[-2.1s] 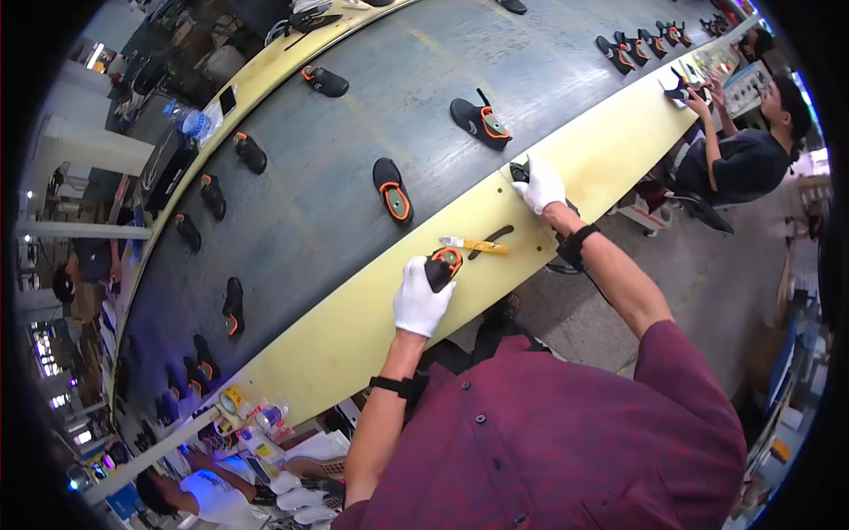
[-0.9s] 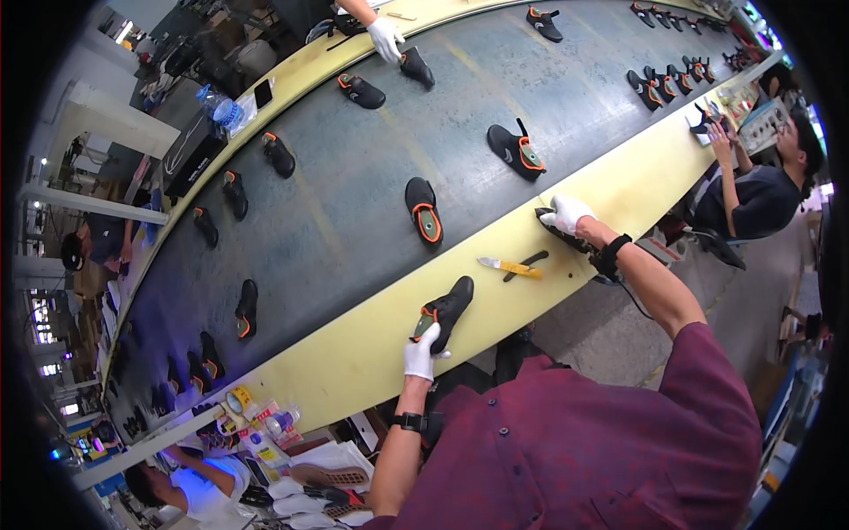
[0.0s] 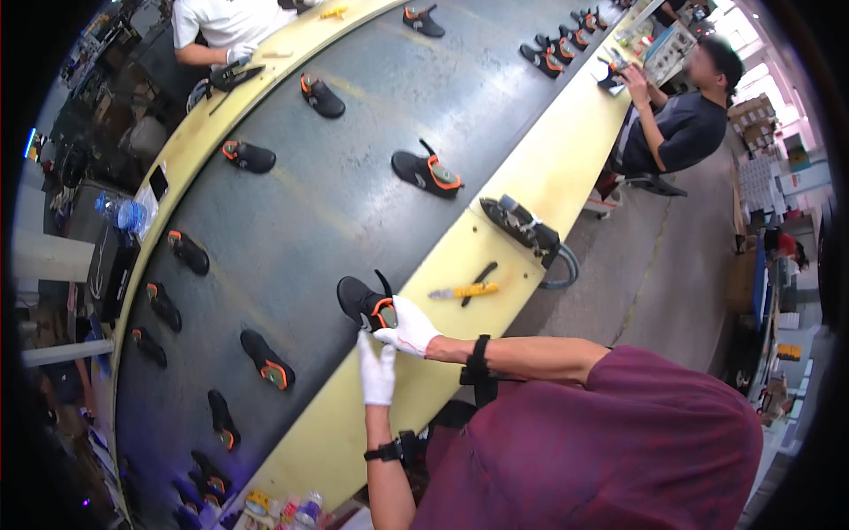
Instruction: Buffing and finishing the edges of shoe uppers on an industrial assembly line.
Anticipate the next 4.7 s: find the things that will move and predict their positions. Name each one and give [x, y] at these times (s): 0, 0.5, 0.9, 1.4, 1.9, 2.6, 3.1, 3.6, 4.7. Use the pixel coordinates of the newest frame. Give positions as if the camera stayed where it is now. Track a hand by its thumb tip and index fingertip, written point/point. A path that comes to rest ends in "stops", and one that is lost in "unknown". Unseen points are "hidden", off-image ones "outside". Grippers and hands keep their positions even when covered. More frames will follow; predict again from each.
black shoe with orange trim: [367, 303] [442, 325] [439, 330] [444, 322] [401, 344] [415, 334] [426, 330] [416, 343] [422, 337]
yellow utility knife: [464, 291] [459, 288] [446, 306] hidden hidden [470, 292] stops
left hand: [390, 344]/[363, 329] [431, 360]/[413, 322] [436, 351]/[417, 329] [440, 345]/[419, 321] [389, 332]/[392, 331] [392, 333]/[394, 331] [394, 333]/[393, 333] [437, 340]/[444, 340] [441, 347]/[429, 351]
right hand: [378, 336]/[384, 305] [470, 290]/[472, 284] [465, 305]/[457, 303] [460, 326]/[460, 322] [437, 335]/[435, 331] [422, 350]/[419, 343] [424, 350]/[417, 343] [432, 339]/[422, 336] [437, 326]/[428, 317]

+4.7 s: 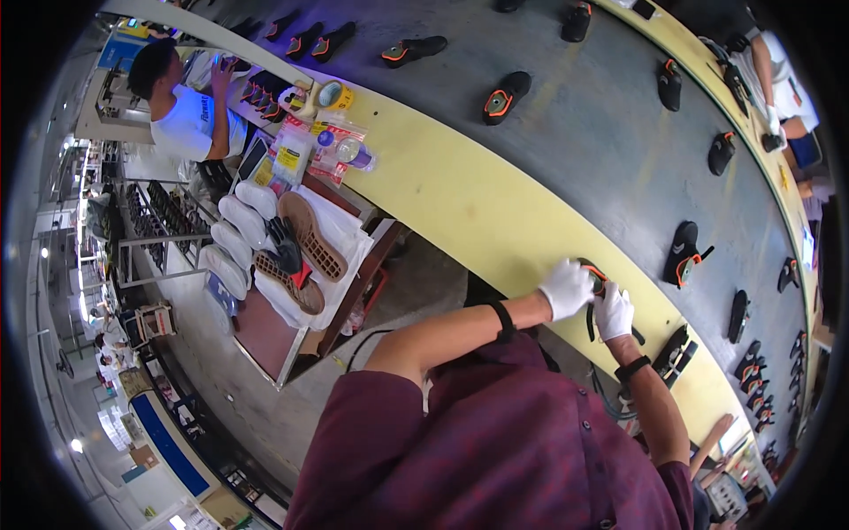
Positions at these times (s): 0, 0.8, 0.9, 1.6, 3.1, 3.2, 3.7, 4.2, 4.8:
black shoe with orange trim: [593, 282] [636, 274] [638, 275] [634, 277] [709, 378] [708, 375] [682, 351] [643, 301] [642, 139]
black shoe with orange trim: [682, 254] [682, 254] [682, 254] [682, 254] [682, 254] [682, 254] [682, 254] [682, 254] [672, 232]
black steam iron with hose: [674, 356] [674, 356] [674, 356] [674, 356] [684, 370] [682, 361] [667, 359] [684, 363] [684, 363]
left hand: [587, 302]/[580, 290] [577, 286]/[591, 260] [577, 286]/[591, 260] [575, 287]/[584, 239] [632, 324]/[642, 293] [632, 322]/[640, 292] [575, 299]/[588, 267] [554, 296]/[561, 264] [584, 183]/[563, 158]
right hand: [596, 295]/[606, 286] [585, 296]/[590, 285] [586, 290]/[591, 283] [582, 251]/[586, 264] [672, 349]/[674, 350] [666, 342]/[667, 341] [657, 332]/[659, 338] [647, 305]/[660, 295] [673, 246]/[675, 247]

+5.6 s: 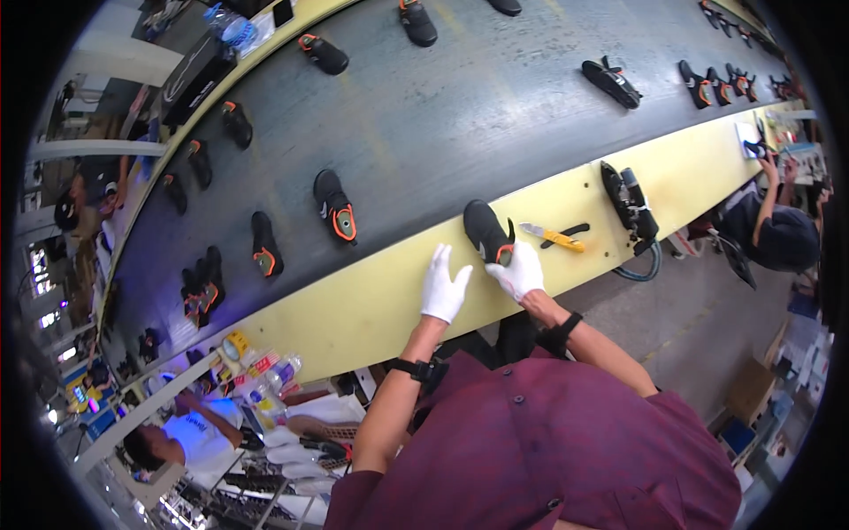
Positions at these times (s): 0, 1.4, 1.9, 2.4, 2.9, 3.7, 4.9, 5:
black shoe with orange trim: [488, 233] [490, 251] [493, 259] [492, 260] [500, 256] [480, 260] stops
yellow utility knife: [553, 237] [527, 228] [507, 246] [524, 236] [539, 226] [555, 236] stops
left hand: [464, 266]/[442, 245] [470, 278]/[459, 230] [471, 278]/[471, 242] [474, 251]/[471, 248] [471, 249]/[470, 246] [495, 270]/[498, 288] [461, 278]/[458, 251] [463, 274]/[462, 248]
right hand: [486, 266]/[506, 245] [538, 237]/[537, 231] [527, 256]/[528, 254] [512, 253]/[509, 249] [543, 240]/[540, 231] [505, 269]/[479, 254] [484, 275]/[481, 267] [480, 273]/[480, 265]

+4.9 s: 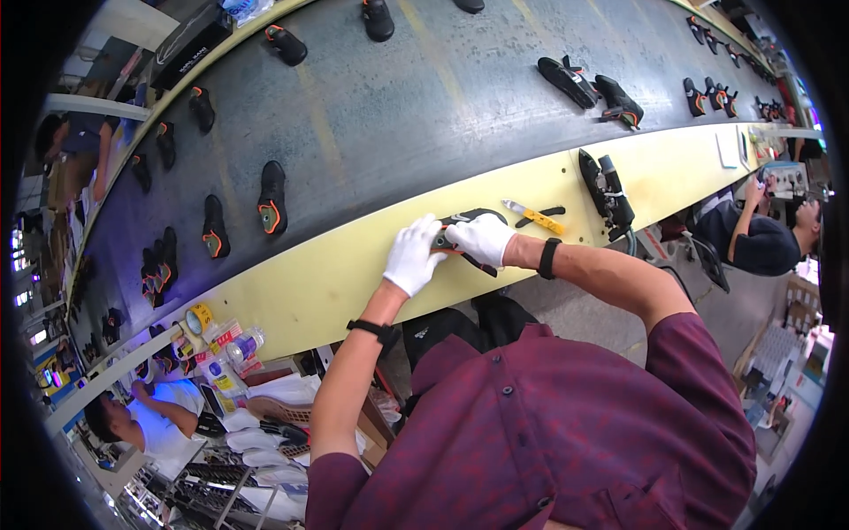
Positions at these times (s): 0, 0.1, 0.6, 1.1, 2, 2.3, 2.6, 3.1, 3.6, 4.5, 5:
black shoe with orange trim: [463, 232] [463, 230] [474, 227] [484, 223] [476, 228] [459, 236] [448, 244] [464, 232] [492, 225] [444, 256] [301, 183]
black steam iron with hose: [606, 192] [606, 192] [606, 192] [606, 192] [606, 192] [606, 192] [606, 192] [606, 192] [600, 199] [591, 191] [587, 195]
left hand: [439, 248]/[439, 220] [441, 245]/[443, 218] [443, 248]/[446, 217] [462, 247]/[454, 218] [474, 246]/[450, 224] [442, 254]/[410, 232] [457, 251]/[442, 231] [465, 244]/[440, 218] [491, 237]/[462, 211] [447, 274]/[423, 259] [300, 200]/[303, 210]
right hand: [462, 247]/[460, 238] [459, 245]/[459, 237] [466, 242]/[463, 230] [491, 246]/[485, 234] [456, 211]/[468, 207] [474, 226]/[469, 208] [465, 241]/[455, 222] [505, 212]/[505, 172] [574, 188]/[584, 181] [567, 190]/[579, 181] [566, 173]/[574, 164]

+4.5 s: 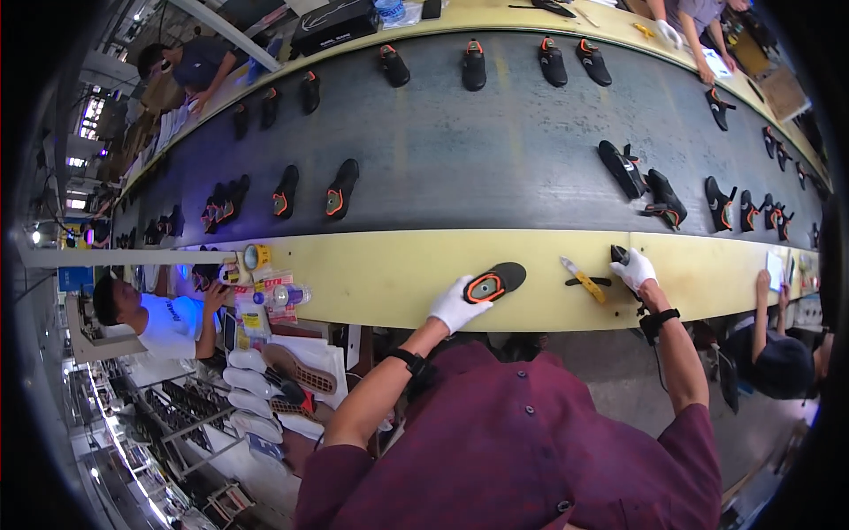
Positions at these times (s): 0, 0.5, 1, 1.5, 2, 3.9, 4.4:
black shoe with orange trim: [494, 284] [397, 185] [373, 190] stops
black shoe with orange trim: [620, 168] [620, 168] [605, 173] [585, 168] [550, 198] [518, 273] [493, 272]
left hand: [490, 302]/[474, 285] [389, 202]/[387, 211] [438, 261]/[418, 240] [448, 288]/[412, 253] [484, 273]/[465, 242] [494, 285]/[508, 259] [475, 263]/[477, 257]
right hand: [611, 265]/[623, 260] [614, 250]/[623, 245] [642, 174]/[645, 174] [594, 200]/[605, 183] [543, 218]/[554, 221] [513, 284]/[515, 282] [514, 286]/[514, 279]

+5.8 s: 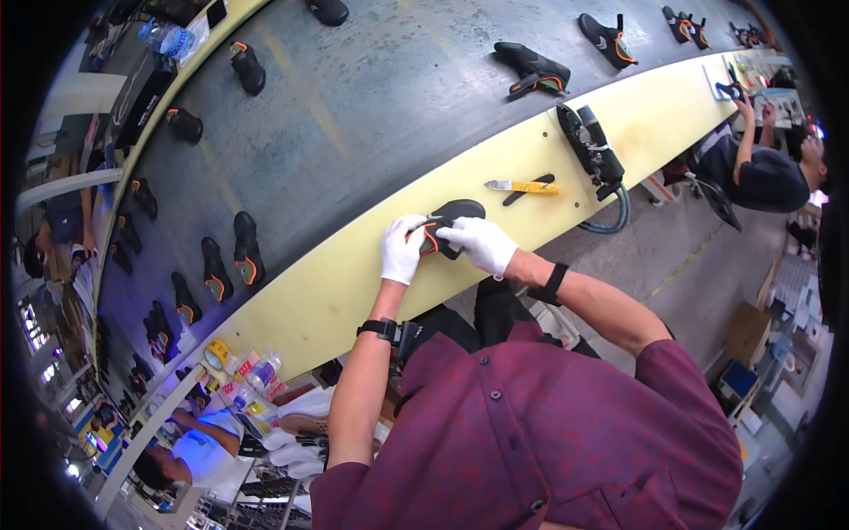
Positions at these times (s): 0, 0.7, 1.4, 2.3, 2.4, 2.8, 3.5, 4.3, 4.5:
left hand: [419, 229]/[421, 221] [422, 243]/[429, 250] [457, 261]/[454, 264] [428, 252]/[419, 222] [431, 254]/[420, 223] [444, 251]/[425, 224] [447, 251]/[428, 226] [451, 252]/[425, 226] [453, 249]/[417, 223]
right hand: [467, 242]/[443, 233] [455, 232]/[436, 227] [447, 247]/[443, 237] [448, 247]/[447, 236] [446, 248]/[445, 238] [450, 242]/[438, 231] [460, 229]/[455, 226] [434, 223]/[440, 217] [429, 220]/[440, 219]

